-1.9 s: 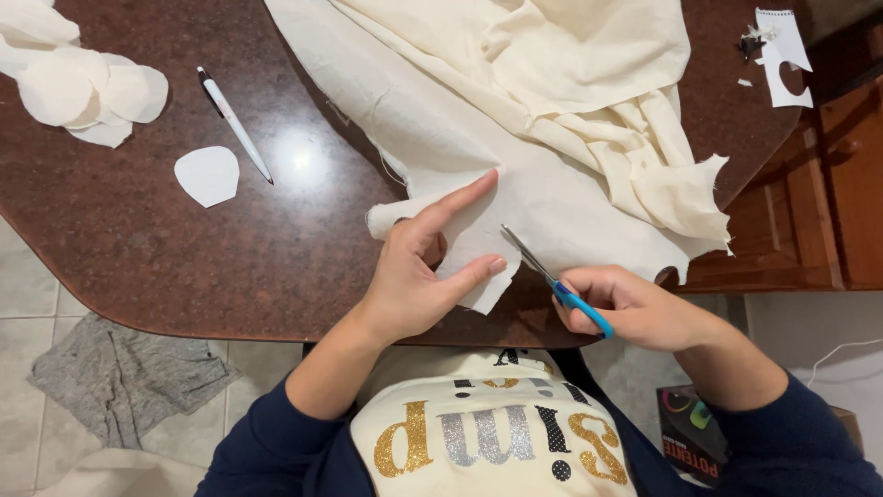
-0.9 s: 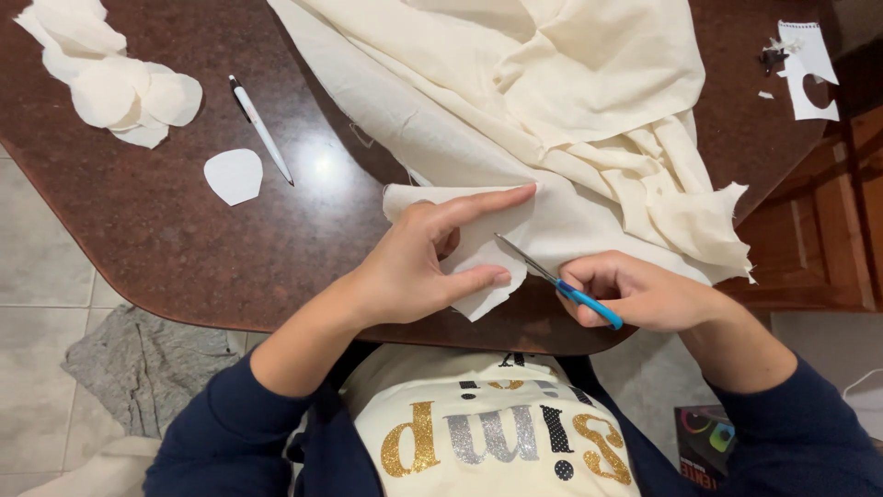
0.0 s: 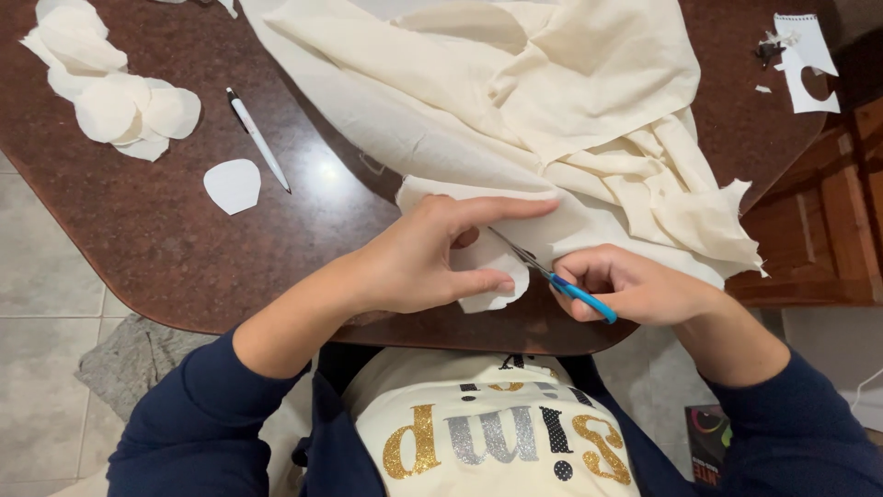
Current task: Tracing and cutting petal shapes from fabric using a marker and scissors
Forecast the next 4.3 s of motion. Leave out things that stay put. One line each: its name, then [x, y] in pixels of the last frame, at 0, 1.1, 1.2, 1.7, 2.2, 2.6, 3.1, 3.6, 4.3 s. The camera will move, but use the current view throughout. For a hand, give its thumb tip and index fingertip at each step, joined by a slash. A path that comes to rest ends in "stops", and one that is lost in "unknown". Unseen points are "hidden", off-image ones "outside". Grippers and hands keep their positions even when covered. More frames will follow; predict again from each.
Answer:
blue-handled scissors: [555, 279] [527, 269] [529, 269] [536, 268] [527, 258] [529, 257] [513, 261] [499, 267] [501, 261]
large cream fabric sheet: [531, 124] [500, 129] [501, 130] [507, 129] [504, 130] [494, 132] [471, 131] [471, 138] [470, 141]
cream fabric petal: [490, 276] [465, 277] [461, 278] [452, 284] [435, 288] [420, 288] [412, 275] [416, 304] [412, 304]
left hand: [513, 284]/[554, 200] [484, 258]/[503, 197] [481, 261]/[504, 198] [480, 278]/[518, 216] [469, 296]/[526, 231] [451, 304]/[511, 216] [434, 304]/[457, 244] [433, 294]/[459, 240] [429, 293]/[449, 235]
right hand: [565, 316]/[581, 311] [538, 299]/[547, 298] [541, 301]/[561, 296] [552, 300]/[582, 284] [551, 289]/[570, 264] [556, 288]/[581, 256] [541, 286]/[562, 261] [525, 299]/[541, 267] [528, 289]/[556, 251]

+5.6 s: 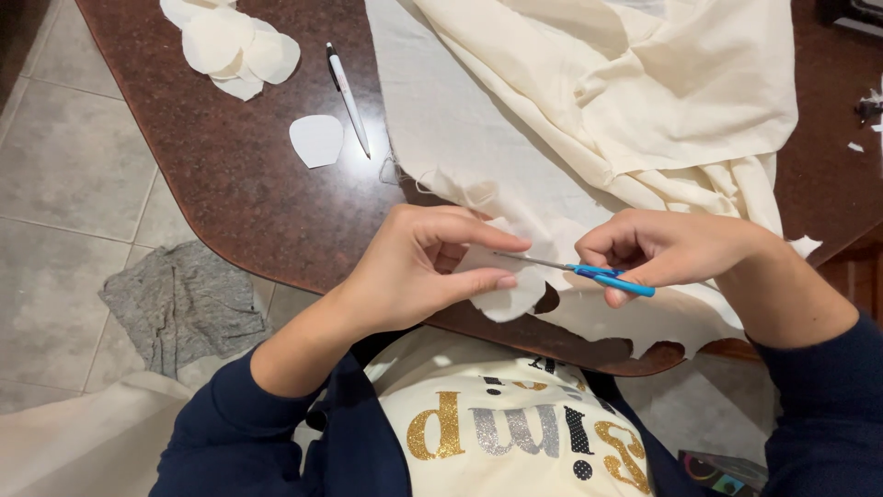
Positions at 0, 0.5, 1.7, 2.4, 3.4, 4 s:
blue-handled scissors: [577, 269] [565, 271] [554, 275] [547, 277] [682, 290] [696, 269]
large cream fabric sheet: [600, 142] [600, 143] [600, 145] [601, 147] [600, 160] [609, 146]
cream fabric petal: [504, 287] [500, 290] [508, 302] [512, 306] [250, 39] [265, 42]
left hand: [515, 283]/[526, 247] [515, 279]/[524, 242] [521, 286]/[535, 237] [528, 291]/[543, 242] [285, 55]/outside [501, 232]/[523, 218]
right hand: [602, 303]/[633, 271] [584, 308]/[615, 275] [571, 308]/[594, 294] [567, 308]/[590, 296] [681, 322]/[672, 322] [672, 287]/[661, 281]

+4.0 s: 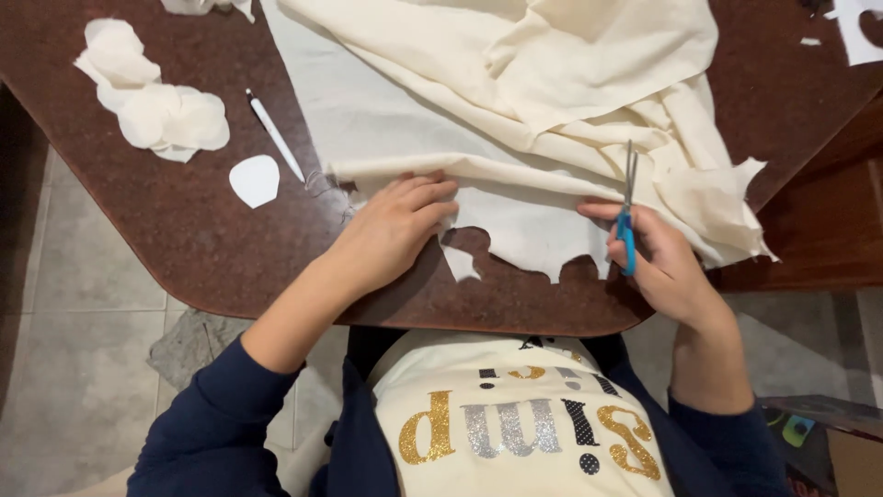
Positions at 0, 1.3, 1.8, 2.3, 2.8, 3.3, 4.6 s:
blue-handled scissors: [626, 217] [715, 301] [641, 303] [639, 294] stops
large cream fabric sheet: [517, 117] [530, 111] [543, 91] [539, 98] [538, 97] [544, 100] [548, 106]
left hand: [438, 226]/[455, 207] [594, 249]/[596, 196] [635, 238]/[630, 149] [628, 242]/[629, 155] [633, 243]/[620, 153] [635, 257]/[632, 164] [629, 264]/[636, 176]
right hand: [603, 240]/[601, 236] [675, 329]/[665, 309] [637, 325]/[624, 330] [629, 318]/[621, 329] [622, 323]/[613, 335] [628, 318]/[600, 311] [629, 319]/[614, 330]

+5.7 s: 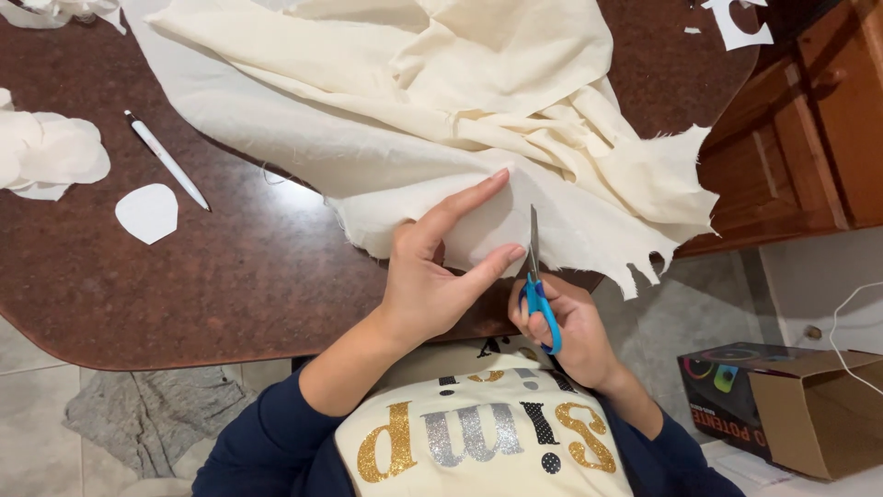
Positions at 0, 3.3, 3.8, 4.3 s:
blue-handled scissors: [534, 286] [513, 266] [516, 261] [491, 268]
large cream fabric sheet: [441, 117] [382, 140] [373, 141] [375, 144]
cream fabric petal: hidden [410, 278] [397, 278] [392, 285]
left hand: [525, 246]/[504, 172] [439, 261]/[429, 214] [427, 261]/[408, 200] [425, 272]/[412, 206]
right hand: [529, 313]/[529, 333] [539, 295]/[522, 291] [522, 207]/[482, 223] [504, 280]/[510, 294]

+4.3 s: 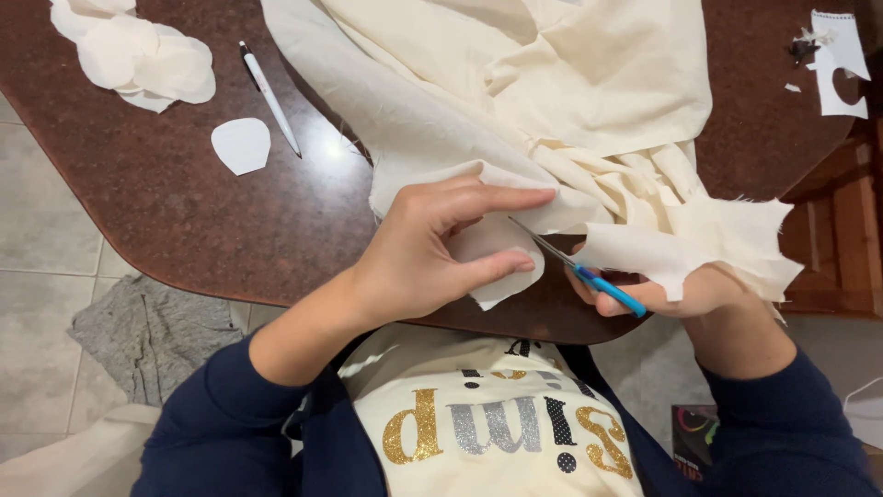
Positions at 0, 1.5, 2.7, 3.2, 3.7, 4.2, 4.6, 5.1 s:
blue-handled scissors: [582, 272] [555, 268] [558, 246] [561, 235] [547, 245] [541, 247] [533, 250] [531, 260]
large cream fabric sheet: [521, 124] [495, 130] [488, 119] [491, 115] [492, 124] [482, 123] stops
cream fabric petal: [499, 265] [466, 267] [434, 243] [464, 228] [469, 248] [455, 268] [450, 277] [460, 293]
left hand: [532, 260]/[543, 193] [494, 257]/[510, 227] [420, 232]/[427, 188] [489, 248]/[478, 186] [488, 243]/[470, 186] [479, 257]/[464, 190] [479, 265]/[468, 196] [489, 283]/[483, 211]
right hand: [602, 286]/[589, 301] [568, 304]/[578, 286] [584, 277]/[589, 258] [591, 268]/[592, 261] [570, 277]/[570, 254] [564, 280]/[586, 251] [559, 285]/[587, 251] [554, 298]/[585, 257]

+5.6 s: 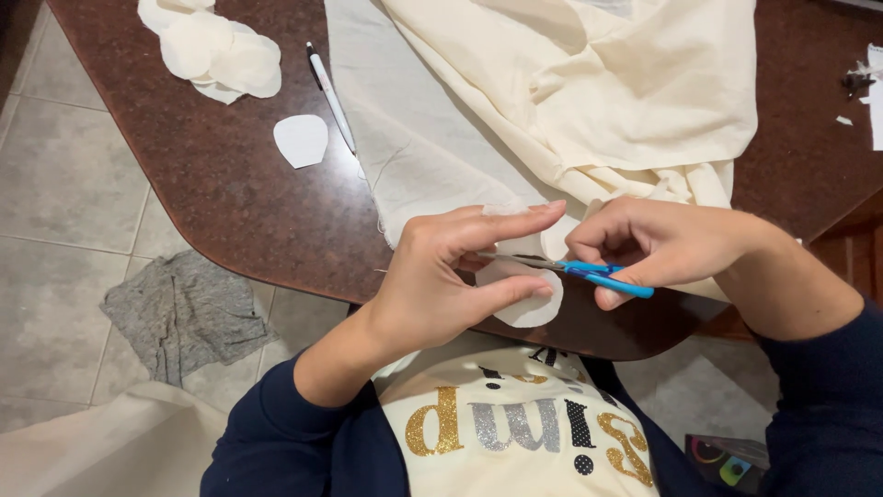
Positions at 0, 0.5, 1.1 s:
blue-handled scissors: [571, 268] [592, 266] [678, 203]
cream fabric petal: [523, 293] [512, 286] [211, 38]
left hand: [551, 291]/[552, 210] [537, 282]/[534, 195] [240, 37]/[225, 8]
right hand: [590, 308]/[627, 273] [606, 308]/[638, 279] [672, 236]/[694, 212]

